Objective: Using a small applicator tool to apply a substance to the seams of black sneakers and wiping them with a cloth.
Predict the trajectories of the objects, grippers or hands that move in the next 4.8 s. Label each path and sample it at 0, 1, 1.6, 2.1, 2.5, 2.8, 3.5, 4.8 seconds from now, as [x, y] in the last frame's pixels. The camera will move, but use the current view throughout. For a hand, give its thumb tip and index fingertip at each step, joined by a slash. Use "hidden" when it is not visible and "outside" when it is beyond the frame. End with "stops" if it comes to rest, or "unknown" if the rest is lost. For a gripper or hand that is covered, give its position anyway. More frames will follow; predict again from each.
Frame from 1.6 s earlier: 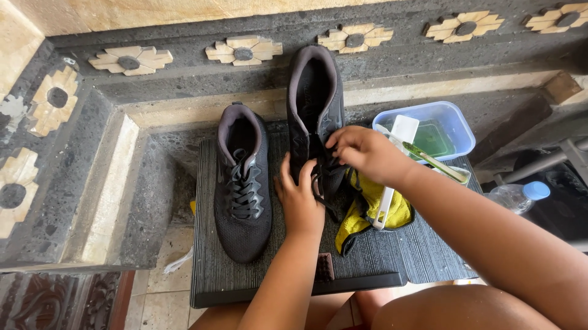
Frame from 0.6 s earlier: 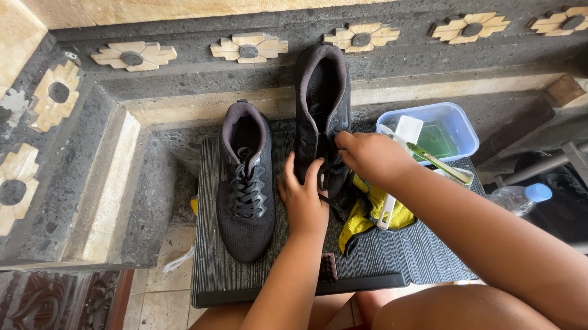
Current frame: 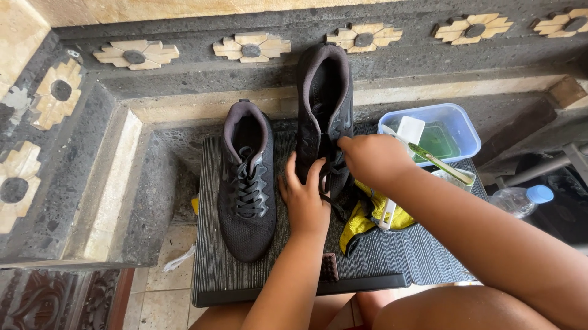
black shoelace: [334, 167] [342, 192] [334, 172] [333, 173] [341, 187] [338, 189] hidden hidden
left hand: [324, 182]/[322, 162] [369, 204]/[341, 186] [330, 183]/[325, 175] [332, 183]/[327, 184] [342, 194]/[346, 178] [340, 184]/[335, 184] [336, 187]/[296, 154] [318, 179]/[294, 153]
right hand: [351, 151]/[349, 149] [340, 169]/[326, 156] [356, 164]/[349, 157] [356, 165]/[351, 155] [362, 164]/[348, 150] [326, 160]/[331, 160] [309, 152]/[317, 154] [308, 169]/[312, 167]

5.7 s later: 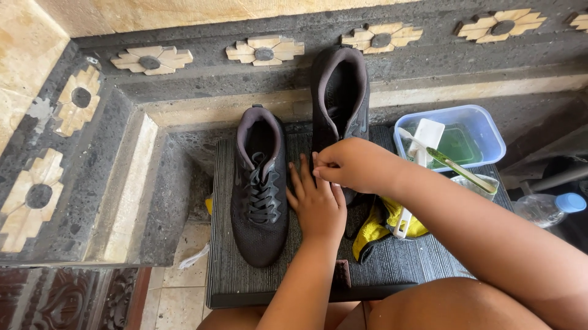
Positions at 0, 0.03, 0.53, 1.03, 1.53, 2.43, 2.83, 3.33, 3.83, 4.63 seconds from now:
black shoelace: hidden hidden hidden [333, 174] [338, 166] [346, 153] [336, 158] [338, 167] stops
left hand: [332, 184]/[315, 155] [332, 183]/[315, 155] [335, 183]/[308, 157] [355, 191]/[310, 153] [356, 190]/[311, 154] [355, 189]/[312, 153] [355, 190]/[315, 152] [345, 184]/[311, 152] [352, 189]/[310, 153] [352, 190]/[310, 153]
right hand: [318, 169]/[323, 175] [318, 168]/[322, 176] [329, 170]/[330, 154] [332, 156]/[332, 170] [331, 174]/[334, 167] [352, 120]/[351, 146] [334, 169]/[353, 166] [328, 196]/[340, 209] [340, 196]/[346, 170] [332, 185]/[352, 180]

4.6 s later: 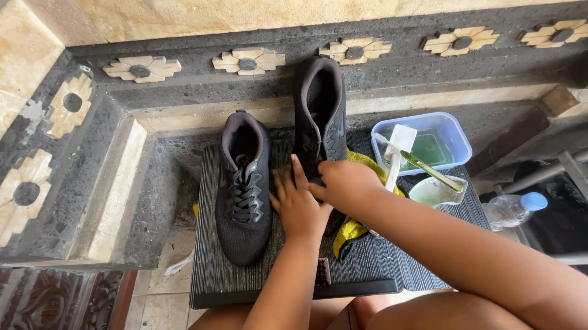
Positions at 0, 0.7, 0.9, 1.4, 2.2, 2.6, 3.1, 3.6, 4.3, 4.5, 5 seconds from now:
black shoelace: [318, 172] [303, 229] [285, 203] [300, 211] [308, 207] [308, 209] [307, 208] [353, 152] [337, 164] [339, 143] [308, 209]
left hand: [333, 193]/[292, 158] [320, 196]/[294, 157] [315, 185]/[296, 157] [337, 191]/[311, 157] [335, 188]/[318, 164] [336, 193]/[320, 162] [338, 189]/[322, 164] [336, 189]/[320, 173] [339, 188]/[319, 170] [336, 188]/[318, 172] [335, 193]/[319, 174]
right hand: [312, 188]/[331, 183] [287, 226]/[309, 234] [278, 184]/[284, 205] [331, 168]/[344, 165] [346, 136]/[343, 161] [338, 165]/[338, 150] [330, 154]/[328, 158] [350, 91]/[358, 112] [350, 119]/[338, 131] [354, 97]/[353, 122] [326, 182]/[342, 179]

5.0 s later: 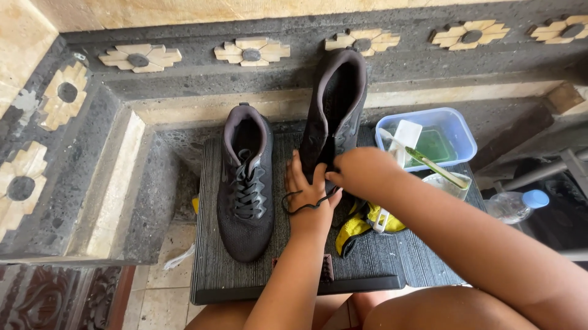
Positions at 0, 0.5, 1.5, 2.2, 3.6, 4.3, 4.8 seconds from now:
black shoelace: [311, 204] [315, 203] [323, 198] [314, 200] [347, 171] [341, 172] [333, 186]
left hand: [338, 188]/[322, 168] [339, 189]/[322, 168] [331, 172]/[301, 156] [340, 191]/[323, 164] [339, 187]/[322, 165] stops
right hand: [330, 176]/[345, 174] [331, 165]/[344, 178] [318, 160]/[318, 190] [322, 174]/[343, 172] [348, 153]/[357, 150] [346, 164]/[342, 155] [331, 188]/[344, 187]

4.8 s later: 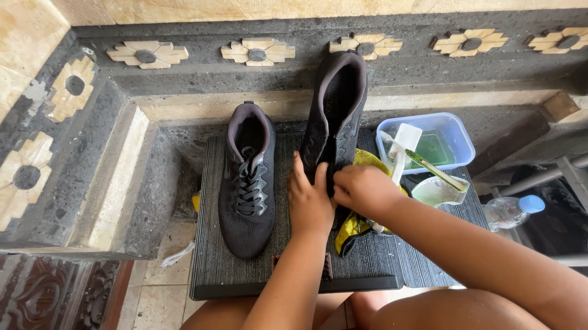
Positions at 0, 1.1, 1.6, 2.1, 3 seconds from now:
black sneaker: [333, 132] [332, 130] [330, 129] [307, 130] [307, 128]
black shoelace: [333, 187] [328, 191] [321, 205] [315, 205] [326, 189]
left hand: [335, 189]/[320, 167] [336, 197]/[321, 164] [330, 168]/[303, 148] [314, 174]/[289, 162] [324, 175]/[316, 157]
right hand: [331, 189]/[343, 188] [331, 187]/[331, 184] [324, 199]/[322, 199] [310, 202]/[304, 200] [324, 183]/[330, 192]

